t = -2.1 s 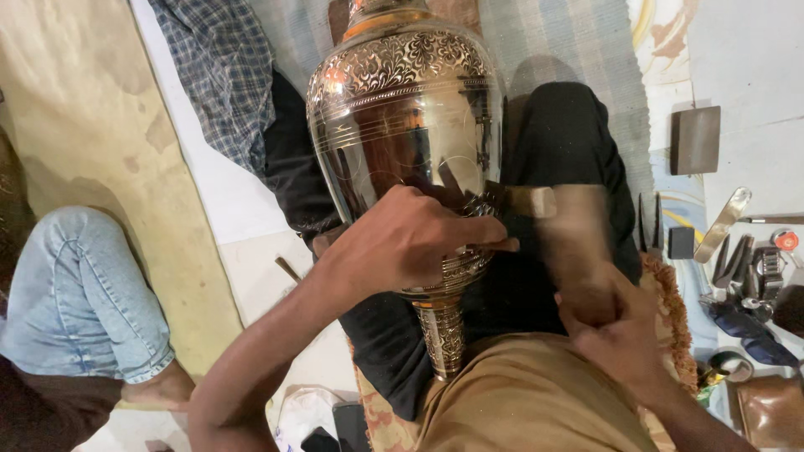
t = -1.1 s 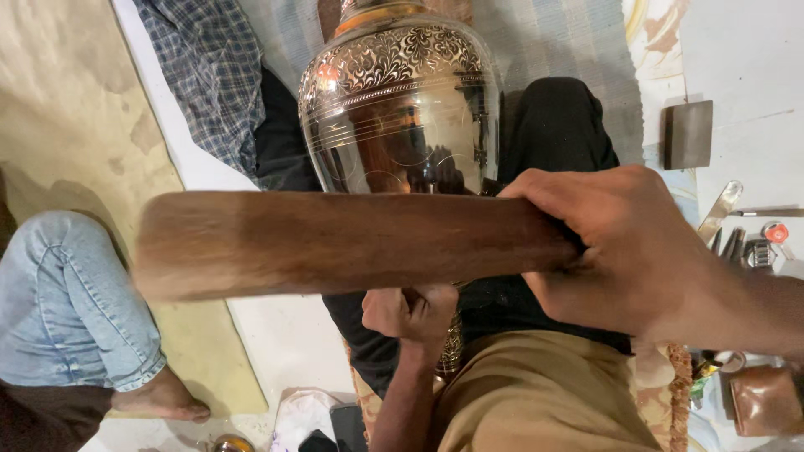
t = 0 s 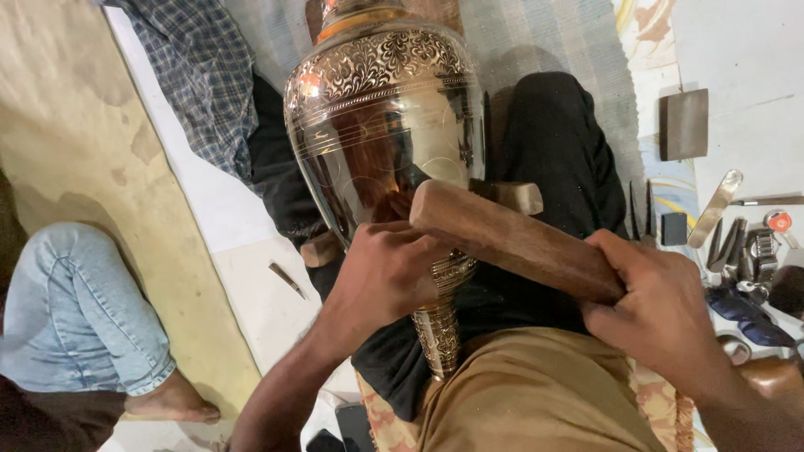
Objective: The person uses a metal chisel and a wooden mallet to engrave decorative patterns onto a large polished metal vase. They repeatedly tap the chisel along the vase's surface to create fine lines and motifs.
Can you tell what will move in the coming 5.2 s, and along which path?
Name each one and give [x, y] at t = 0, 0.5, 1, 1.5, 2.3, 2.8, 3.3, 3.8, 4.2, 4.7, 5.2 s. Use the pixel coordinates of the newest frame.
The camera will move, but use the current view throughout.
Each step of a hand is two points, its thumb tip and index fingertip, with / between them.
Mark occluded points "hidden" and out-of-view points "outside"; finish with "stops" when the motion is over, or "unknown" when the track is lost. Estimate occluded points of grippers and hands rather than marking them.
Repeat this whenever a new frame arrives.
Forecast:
wooden mallet stick: [528, 247] [554, 254] [572, 267] [533, 199] [423, 269] [452, 243] [490, 226] [523, 237] [540, 242] [533, 250] [490, 217]
small metal chisel: hidden [480, 233] [493, 246] [458, 229] hidden hidden hidden hidden [492, 232] hidden hidden
left hand: [434, 278]/[461, 225] [442, 249]/[487, 222] [441, 231]/[502, 235] [419, 266]/[443, 227] [417, 264]/[406, 246] [426, 257]/[422, 243] [427, 260]/[448, 237] [441, 264]/[471, 222] [433, 235]/[496, 215] [453, 233]/[498, 214] [408, 256]/[425, 226]
right hand: [583, 296]/[588, 253] [556, 313]/[568, 295] [557, 303]/[571, 293] [573, 279]/[576, 247] [537, 261]/[517, 217] [563, 261]/[537, 203] [586, 271]/[577, 228] [584, 294]/[584, 259] [539, 301]/[554, 284] [567, 296]/[584, 277] [587, 268]/[586, 229]

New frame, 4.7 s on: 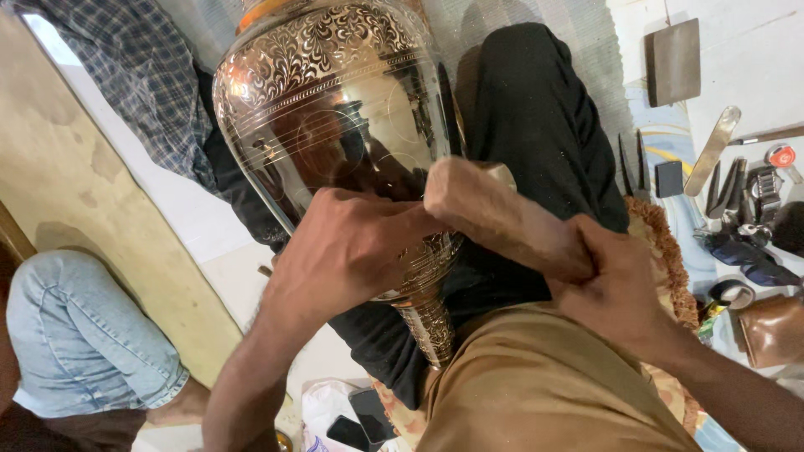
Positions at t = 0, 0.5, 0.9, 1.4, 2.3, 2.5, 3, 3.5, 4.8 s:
wooden mallet stick: [515, 226] [460, 200] [429, 235] [352, 296] [404, 234] [415, 218] [500, 167] [548, 217] [412, 230]
small metal chisel: hidden hidden hidden hidden hidden hidden [399, 211] [461, 225] hidden
left hand: [412, 232]/[458, 207] [372, 260]/[384, 226] [370, 263]/[379, 275] [399, 249]/[379, 245] [386, 248]/[384, 229] [383, 257]/[389, 228] [385, 216]/[392, 194] [396, 214]/[461, 207] [365, 254]/[360, 240]
right hand: [555, 271]/[572, 250] [570, 246]/[566, 202] [574, 252]/[554, 189] [520, 261]/[481, 210] [543, 240]/[512, 188] [554, 233]/[530, 187] [521, 255]/[530, 237] [526, 280]/[544, 271] [560, 250]/[528, 175]

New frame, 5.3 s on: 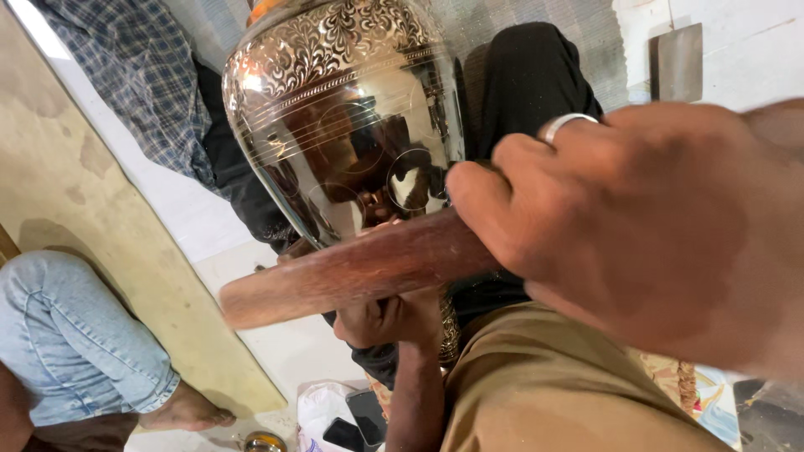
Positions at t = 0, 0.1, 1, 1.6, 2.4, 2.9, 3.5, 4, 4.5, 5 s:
wooden mallet stick: [415, 254] [389, 246] [413, 230] [368, 252] [526, 203] [524, 171] [414, 228] [446, 155] [442, 214] [437, 218]
small metal chisel: hidden hidden hidden hidden [414, 208] [429, 209] [399, 214] [374, 217] hidden hidden
left hand: [394, 241]/[384, 227] [395, 241]/[381, 225] [396, 245]/[385, 222] [379, 248]/[375, 238] [375, 238]/[416, 191] [380, 255]/[412, 196] [386, 259]/[386, 250] [392, 223]/[360, 208] [407, 237]/[386, 218] [429, 225]/[414, 213]
right hand: [549, 233]/[523, 188] [517, 257]/[448, 161] [537, 240]/[503, 167] [534, 236]/[514, 182] [559, 270]/[568, 249] [585, 241]/[588, 201] [597, 234]/[554, 177] [488, 238]/[492, 201] [538, 236]/[529, 173] [592, 208]/[479, 166]

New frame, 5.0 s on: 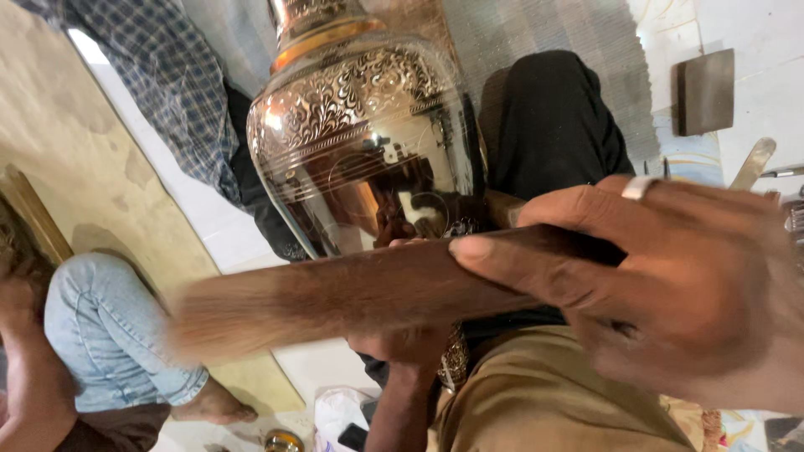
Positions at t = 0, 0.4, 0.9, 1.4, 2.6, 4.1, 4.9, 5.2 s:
wooden mallet stick: [421, 286] [459, 233] [504, 226] [501, 236] [531, 220] [480, 191] [648, 224] [668, 197]
small metal chisel: hidden hidden hidden hidden hidden hidden [470, 233] [475, 217]
left hand: [426, 268]/[411, 258] [410, 278]/[417, 262] [421, 283]/[445, 231] [424, 294]/[443, 243] [403, 277]/[447, 219] [411, 264]/[396, 225] [439, 216]/[469, 216] [430, 218]/[465, 202]
right hand: [576, 281]/[458, 248] [609, 266]/[540, 211] [583, 272]/[558, 193] [590, 296]/[583, 213] [597, 283]/[614, 204] [611, 241]/[553, 135] [580, 298]/[608, 256] [593, 275]/[629, 226]

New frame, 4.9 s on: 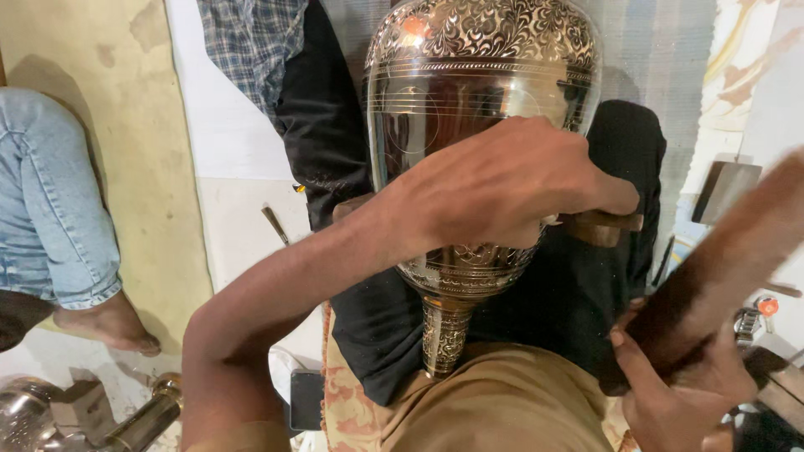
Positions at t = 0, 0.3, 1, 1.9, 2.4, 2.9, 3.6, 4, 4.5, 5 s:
wooden mallet stick: [710, 276] [738, 259] [665, 148] [678, 38] [663, 113] [730, 111] [673, 194] [730, 213] [803, 188] [624, 181]
small metal chisel: [601, 221] [601, 211] [547, 187] [515, 188] [541, 178] [566, 168] [598, 176] [608, 186] [581, 153] hidden
left hand: [570, 197]/[613, 204] [545, 199]/[601, 194] [505, 219]/[528, 173] [499, 219]/[491, 174] [507, 216]/[509, 165] [531, 196]/[544, 164] [549, 171]/[622, 150] [588, 186]/[615, 167] [535, 190]/[562, 137] [512, 227]/[516, 193]
right hand: [621, 324]/[658, 295] [639, 308]/[690, 275] [737, 245]/[733, 161] [708, 216]/[699, 132] [743, 200]/[746, 150] outside [612, 286]/[648, 228] [659, 280]/[700, 274] [738, 239]/[763, 207] [741, 228]/[739, 182]

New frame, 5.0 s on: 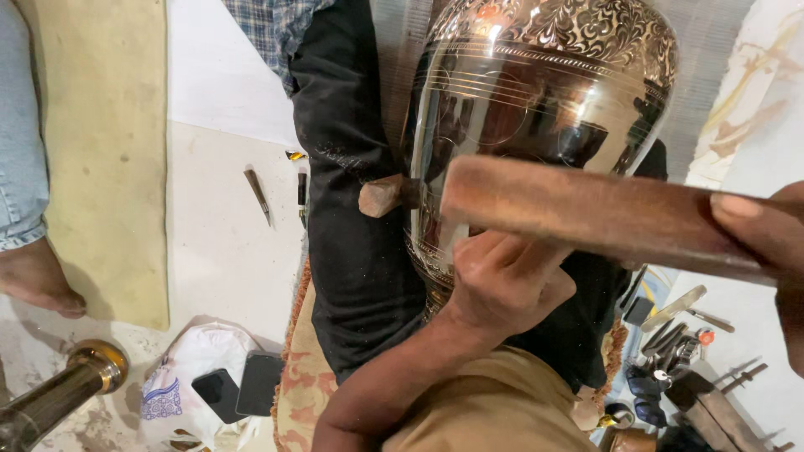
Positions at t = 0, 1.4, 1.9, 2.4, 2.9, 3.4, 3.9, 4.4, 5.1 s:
wooden mallet stick: [634, 220] [617, 205] [695, 218] [744, 324] [673, 256] [616, 179] [590, 244] [555, 232] [547, 208]
small metal chisel: hidden hidden [638, 212] [624, 239] hidden hidden hidden hidden hidden
left hand: [548, 251]/[572, 220] [529, 245]/[555, 200] [546, 216]/[639, 188] [550, 207]/[653, 218] [523, 217]/[625, 198] [504, 241]/[522, 187] [520, 229]/[523, 207] [495, 239]/[495, 242] [501, 223]/[513, 225]
right hand: [732, 285]/[743, 244] [731, 242]/[700, 168] [656, 312]/[707, 237] [635, 354]/[677, 335] [685, 343]/[729, 300] [725, 293]/[683, 230] [676, 293]/[604, 231] [706, 297]/[620, 223] [667, 285]/[603, 195]

